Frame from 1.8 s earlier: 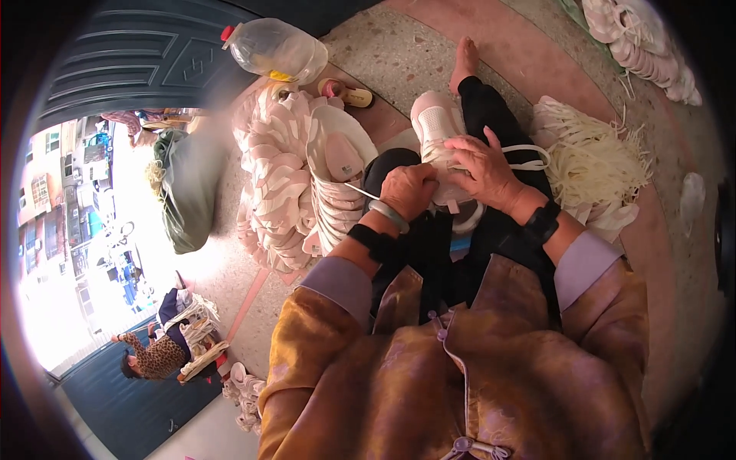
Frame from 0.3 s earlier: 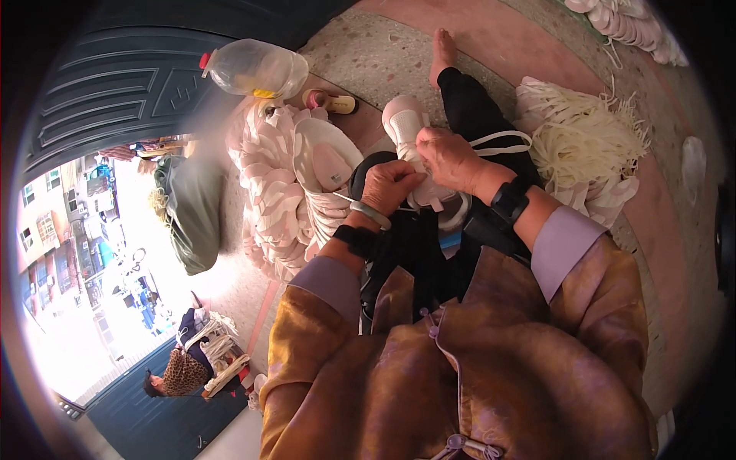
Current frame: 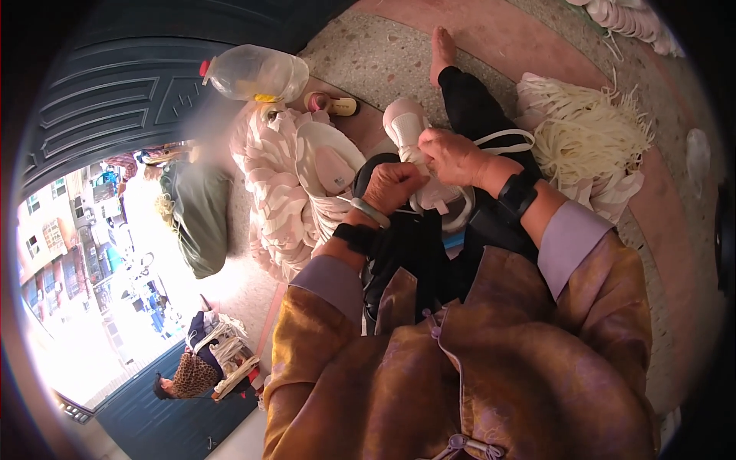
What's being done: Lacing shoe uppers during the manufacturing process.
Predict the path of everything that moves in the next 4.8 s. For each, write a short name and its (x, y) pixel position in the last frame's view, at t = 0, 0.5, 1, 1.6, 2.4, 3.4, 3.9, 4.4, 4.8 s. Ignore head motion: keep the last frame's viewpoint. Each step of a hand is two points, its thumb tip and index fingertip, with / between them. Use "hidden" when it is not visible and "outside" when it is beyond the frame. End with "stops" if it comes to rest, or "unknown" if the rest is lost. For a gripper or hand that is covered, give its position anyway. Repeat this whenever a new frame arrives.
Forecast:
left hand: (426, 181)/(418, 190) (375, 208)/(369, 217) (373, 202)/(364, 184) (328, 211)/(327, 210) (320, 216)/(318, 215) (375, 211)/(372, 217) (416, 177)/(411, 175) (410, 188)/(408, 198) (375, 189)/(373, 202)
right hand: (430, 163)/(428, 157) (443, 165)/(444, 164) (451, 145)/(448, 139) (453, 163)/(452, 156) (496, 163)/(496, 157) (513, 175)/(513, 183) (460, 173)/(461, 178) (430, 109)/(425, 115) (438, 97)/(430, 101)

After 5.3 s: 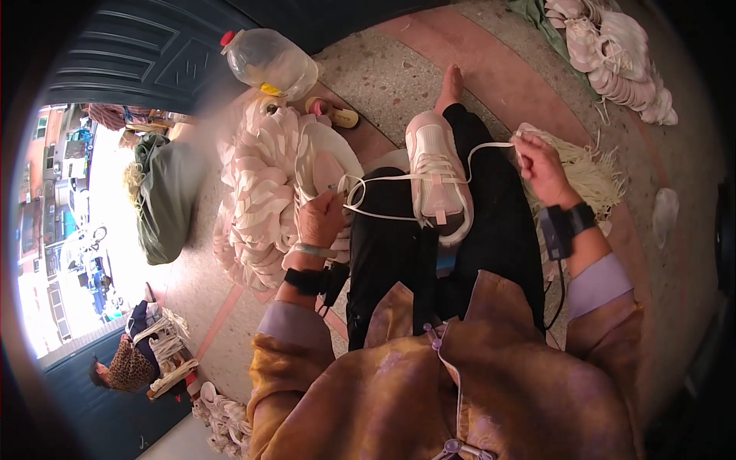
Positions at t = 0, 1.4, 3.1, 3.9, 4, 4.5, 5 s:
left hand: (342, 197)/(342, 206) (407, 187)/(406, 192) (406, 187)/(405, 191) (407, 188)/(408, 190) (406, 187)/(407, 189) (407, 188)/(407, 189) (410, 183)/(409, 186)
right hand: (516, 141)/(513, 142) (460, 172)/(461, 168) (465, 175)/(468, 168) (463, 178)/(465, 173) (460, 177)/(461, 172) (447, 179)/(454, 178) (452, 199)/(461, 177)

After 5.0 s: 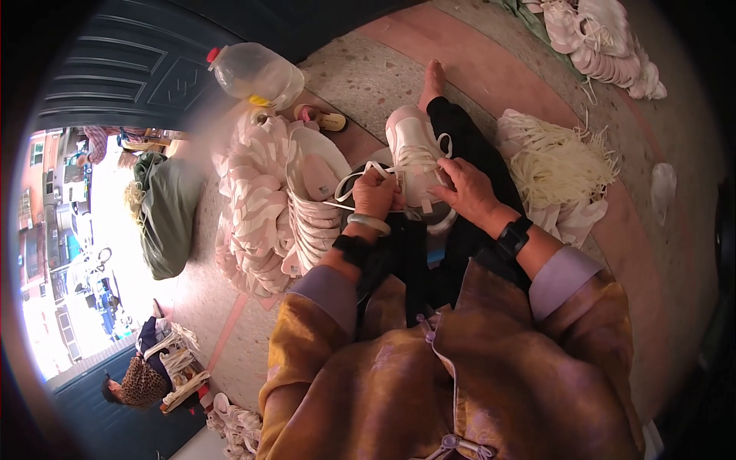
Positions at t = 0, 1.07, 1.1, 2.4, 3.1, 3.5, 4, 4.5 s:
white and pink shoe upper: (416, 159) (423, 159) (422, 159) (420, 157) (426, 155) (418, 147) (421, 152) (399, 136)
white flat shoelace: (415, 161) (421, 162) (420, 162) (419, 157) (424, 154) (422, 149) (422, 154) (481, 203)
left hand: (395, 176)/(394, 180) (400, 175)/(401, 178) (400, 175)/(401, 179) (413, 179)/(396, 177) (409, 174)/(406, 174) (407, 173)/(407, 172) (411, 175)/(409, 174) (447, 160)/(431, 162)
right hand: (437, 188)/(444, 166) (460, 182)/(452, 167) (461, 182)/(452, 167) (458, 172)/(449, 161) (451, 170)/(449, 163) (423, 176)/(426, 172) (437, 186)/(443, 187) (546, 223)/(548, 224)

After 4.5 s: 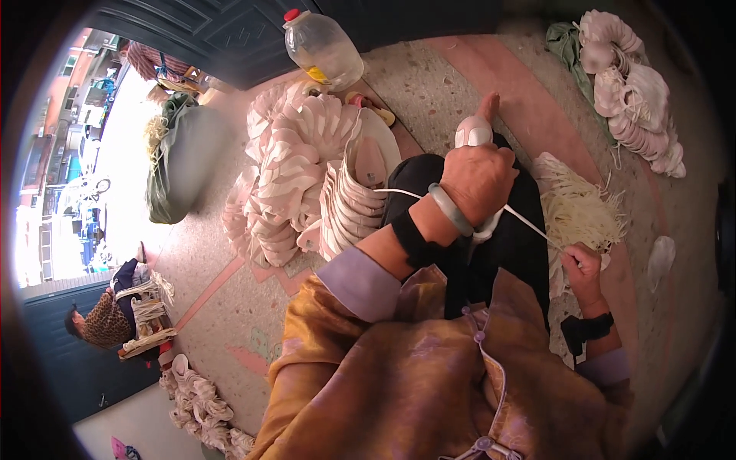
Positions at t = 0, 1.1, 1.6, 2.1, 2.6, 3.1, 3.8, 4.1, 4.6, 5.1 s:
white and pink shoe upper: (474, 144) (473, 171) (475, 170) (488, 162) (480, 166) (480, 158) (483, 158) (479, 159) (474, 172) (474, 173)
white flat shoelace: (523, 221) (476, 183) (480, 175) (478, 173) (475, 185) (478, 170) (480, 167) (479, 168) (461, 178) (469, 183)
left hand: (512, 175)/(499, 173) (440, 179)/(437, 181) (450, 169)/(455, 156) (430, 156)/(430, 155) (453, 176)/(451, 173) (475, 186)/(476, 179) (476, 189)/(477, 184) (473, 187)/(476, 179) (340, 192)/(339, 191) (332, 202)/(332, 203)
right hand: (567, 254)/(568, 255) (545, 217)/(546, 214) (521, 172)/(504, 170) (534, 173)/(529, 187) (579, 230)/(577, 240) (484, 194)/(492, 184) (482, 194)/(486, 188) (487, 195)/(490, 191) (495, 195)/(498, 192) (519, 193)/(522, 198)

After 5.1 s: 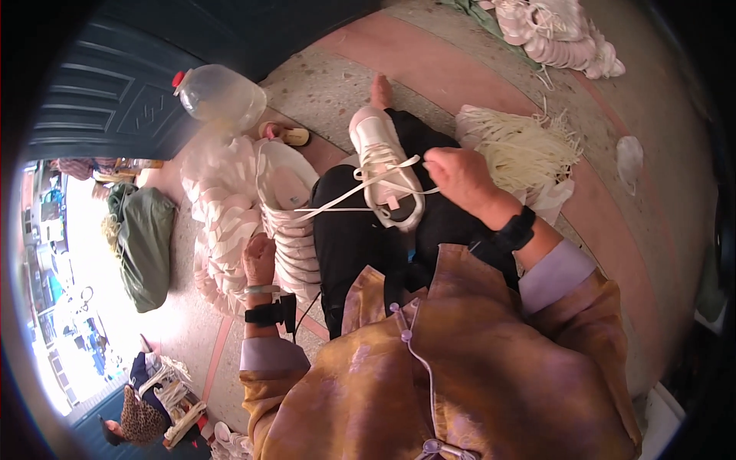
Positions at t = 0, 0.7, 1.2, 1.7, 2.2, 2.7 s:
left hand: (268, 243)/(269, 243) (232, 228)/(249, 229) (243, 235)/(258, 239) (258, 240)/(275, 248) (275, 254)/(282, 262) (283, 262)/(282, 260)
right hand: (429, 166)/(434, 169) (412, 154)/(413, 148) (411, 147)/(418, 159) (425, 170)/(434, 172) (404, 183)/(415, 180) (415, 190)/(422, 188)

